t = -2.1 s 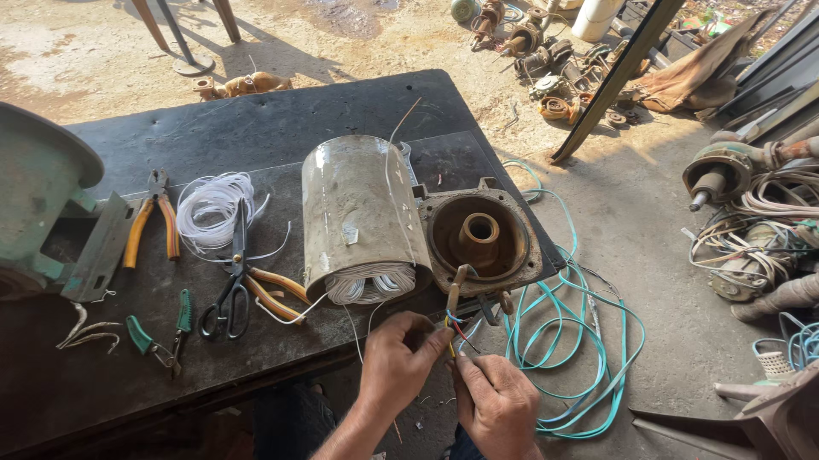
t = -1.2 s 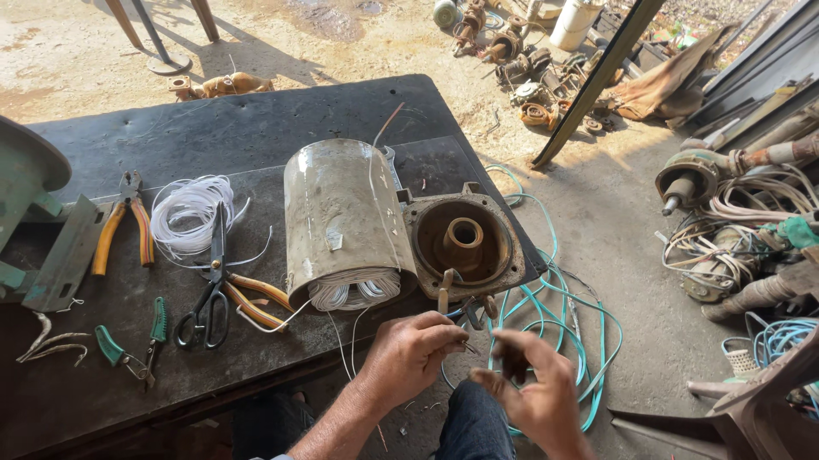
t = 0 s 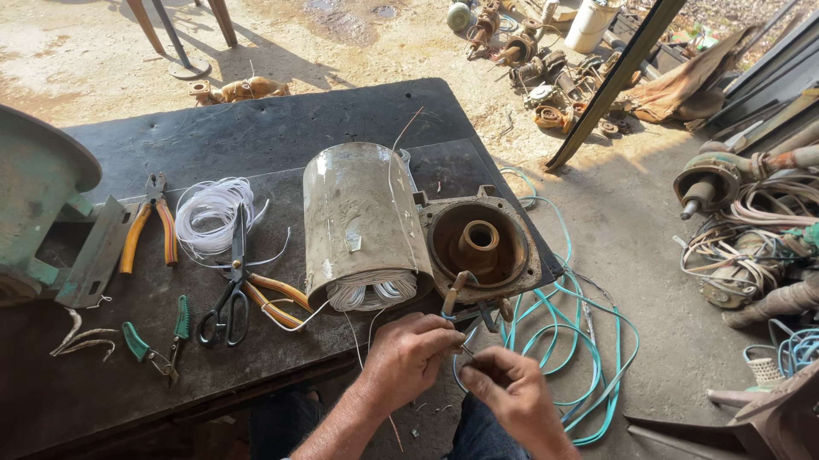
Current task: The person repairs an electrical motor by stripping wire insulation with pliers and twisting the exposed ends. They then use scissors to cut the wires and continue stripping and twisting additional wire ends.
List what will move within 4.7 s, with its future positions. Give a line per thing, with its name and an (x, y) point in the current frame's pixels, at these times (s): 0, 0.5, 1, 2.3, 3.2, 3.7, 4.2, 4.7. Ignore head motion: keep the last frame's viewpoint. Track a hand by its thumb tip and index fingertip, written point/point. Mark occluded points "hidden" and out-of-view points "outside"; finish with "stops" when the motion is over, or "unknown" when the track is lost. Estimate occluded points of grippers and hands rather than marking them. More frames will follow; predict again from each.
left hand: (452, 347)/(460, 337) (446, 352)/(457, 337) (446, 313)/(435, 310) (445, 323)/(452, 312) stops
right hand: (462, 372)/(461, 371) (465, 373)/(461, 359) (470, 306)/(455, 290) (463, 322)/(462, 334) (469, 355)/(474, 321) (461, 337)/(460, 340) (468, 343)/(465, 328) (473, 340)/(458, 322)

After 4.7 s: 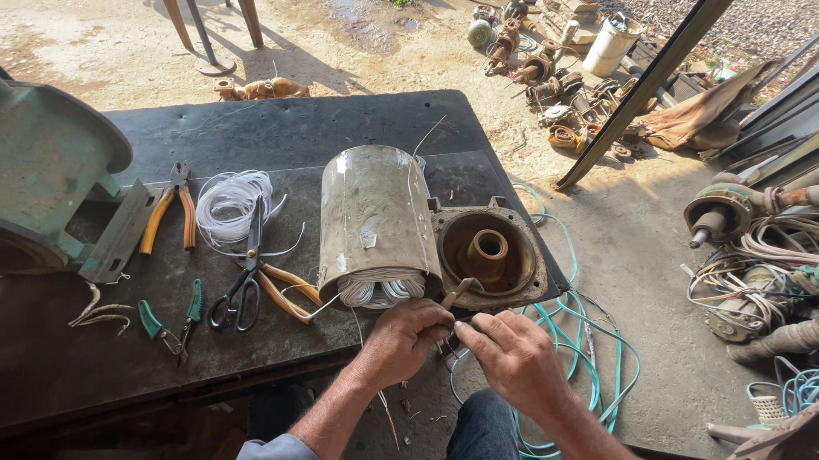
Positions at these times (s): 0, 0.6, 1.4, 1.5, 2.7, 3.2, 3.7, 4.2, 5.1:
short cable with coloured wires: (450, 300) (450, 302) (449, 299) (448, 298) (448, 305) (447, 303) (450, 291) (451, 290) (440, 313)
twisted white motor lead wires: (384, 404) (384, 404) (384, 404) (384, 404) (384, 404) (384, 404) (384, 404) (384, 404) (417, 329)
left hand: (446, 331)/(452, 321) (444, 340)/(449, 330) (438, 330)/(446, 322) (436, 327)/(443, 318) (435, 320)/(443, 315) (434, 315)/(441, 310) (412, 333)/(404, 304) (370, 405)/(378, 376) (415, 335)/(417, 325)
right hand: (476, 346)/(462, 327) (456, 338)/(452, 339) (469, 347)/(471, 335) (468, 352)/(475, 331) (459, 352)/(465, 339) (485, 305)/(485, 296) (455, 186)/(432, 146) (481, 321)/(482, 312) (433, 368)/(434, 357)

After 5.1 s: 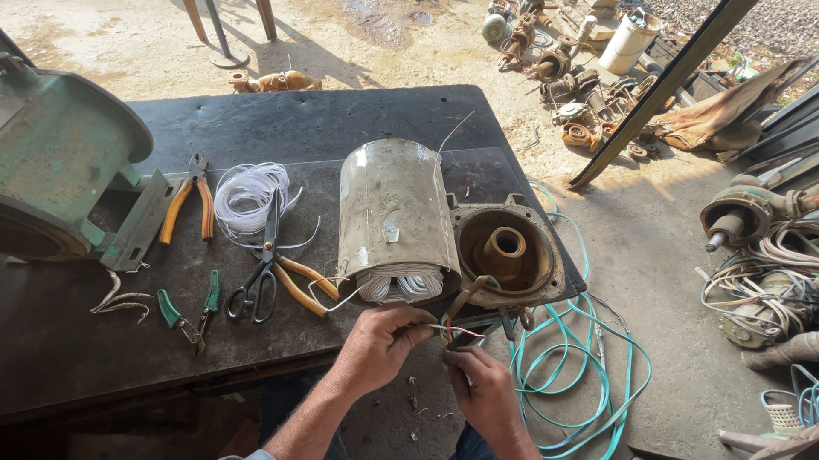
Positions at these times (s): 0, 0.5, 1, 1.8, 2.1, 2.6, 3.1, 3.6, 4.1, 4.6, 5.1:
short cable with coloured wires: (453, 310) (455, 298) (453, 303) (469, 315) (477, 318) (490, 327) (494, 311) (485, 311) stops
twisted white motor lead wires: (433, 326) (433, 320) (437, 313) (409, 353) (409, 353) (409, 353) (409, 353) (434, 357) (461, 347) (464, 353) (470, 343)
left hand: (429, 332)/(431, 322) (426, 324)/(427, 319) (430, 316)/(430, 310) (459, 345)/(458, 354) (473, 350)/(470, 363) (484, 362)/(480, 369) (397, 380)/(406, 377) (425, 357)/(430, 340) (453, 350)/(456, 341) (456, 354)/(468, 357) (461, 344)/(468, 342)
right hand: (445, 366)/(447, 354) (457, 340)/(466, 330) (451, 353)/(451, 336) (462, 377)/(461, 371) (545, 299)/(569, 295) (538, 277)/(563, 275) (515, 323)/(530, 301) (482, 356)/(486, 345) (464, 366)/(468, 354) (464, 370)/(465, 358) (469, 356)/(472, 345)

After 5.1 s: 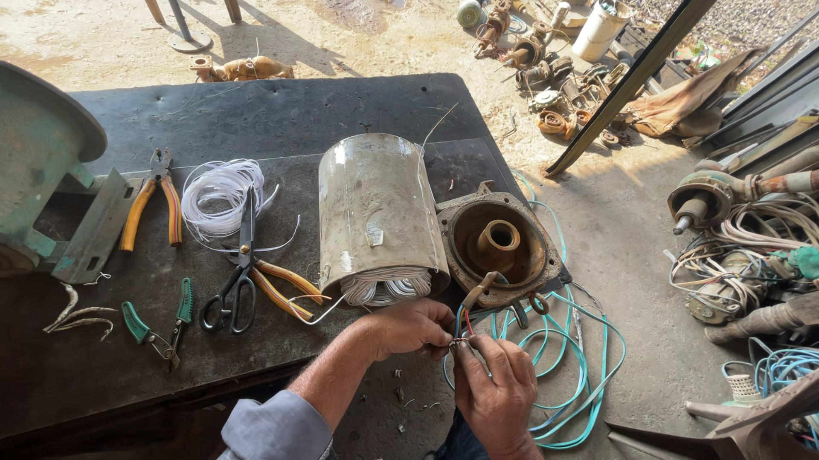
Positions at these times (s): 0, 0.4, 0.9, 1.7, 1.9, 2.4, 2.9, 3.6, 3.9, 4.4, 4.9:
left hand: (449, 341)/(455, 338) (453, 329)/(460, 325) (458, 325)/(468, 314) (451, 333)/(463, 322) (449, 334)/(461, 322) (448, 333)/(458, 326) (449, 334)/(460, 325) (442, 331)/(452, 323) (446, 327)/(454, 319) (445, 334)/(451, 328) (443, 335)/(451, 325)
right hand: (458, 354)/(461, 343) (464, 341)/(465, 321) (463, 333)/(466, 324) (468, 334)/(462, 342) (466, 334)/(462, 343) (482, 311)/(485, 304) (474, 283)/(475, 267) (461, 371)/(476, 350) (454, 355)/(460, 328) (458, 325)/(449, 339) (451, 359)/(478, 333)

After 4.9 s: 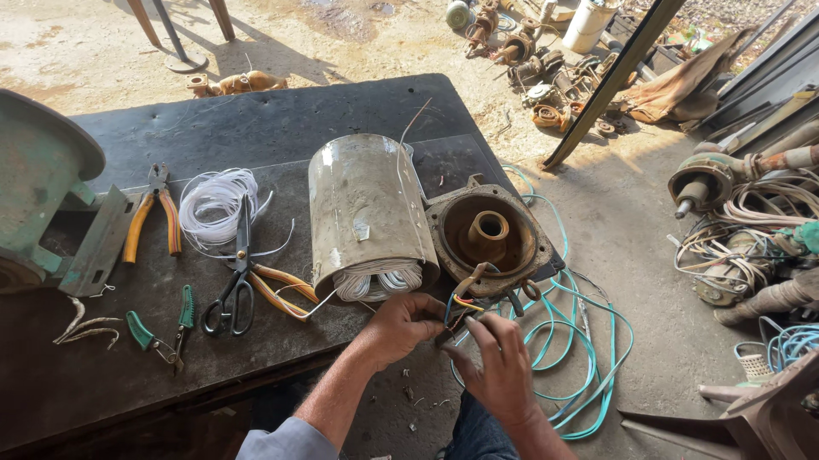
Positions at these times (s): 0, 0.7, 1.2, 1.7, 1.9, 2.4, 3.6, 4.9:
twisted white motor lead wires: (445, 332) (443, 330) (445, 330) (443, 332) (442, 332) (441, 329) (441, 332) (403, 329)
left hand: (442, 328)/(449, 318) (439, 328)/(445, 319) (437, 328)/(442, 316) (435, 333)/(443, 321) (435, 332)/(444, 320) (431, 328)/(441, 315) (435, 333)/(444, 321) (252, 304)/(236, 288)
right hand: (450, 350)/(474, 323) (450, 330)/(452, 334) (455, 342)/(467, 316) (450, 326)/(447, 335) (451, 328)/(439, 338) (447, 337)/(455, 315) (445, 346)/(449, 324) (463, 355)/(448, 370)

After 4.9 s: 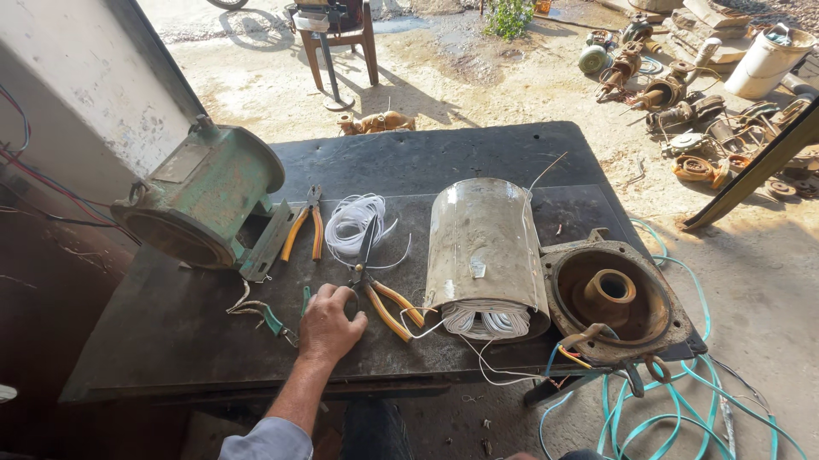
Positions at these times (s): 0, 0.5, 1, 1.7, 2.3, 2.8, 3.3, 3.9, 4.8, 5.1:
orange-handled combination pliers: (380, 299) (378, 291) (368, 303) (428, 437) (462, 455) outside outside outside (599, 436) (598, 442)
black scissors: (357, 273) (343, 282) (338, 285) (344, 288) stops
twisted white motor lead wires: (502, 373) (502, 373) (502, 373) (502, 373) (502, 373) (502, 373) (502, 373) (502, 373) (478, 346) (475, 347)
left hand: (361, 315)/(352, 298) (409, 312)/(390, 299) (360, 329)/(354, 322) outside outside outside/(495, 457) outside outside (536, 380)/(535, 375) (535, 385)/(540, 382)

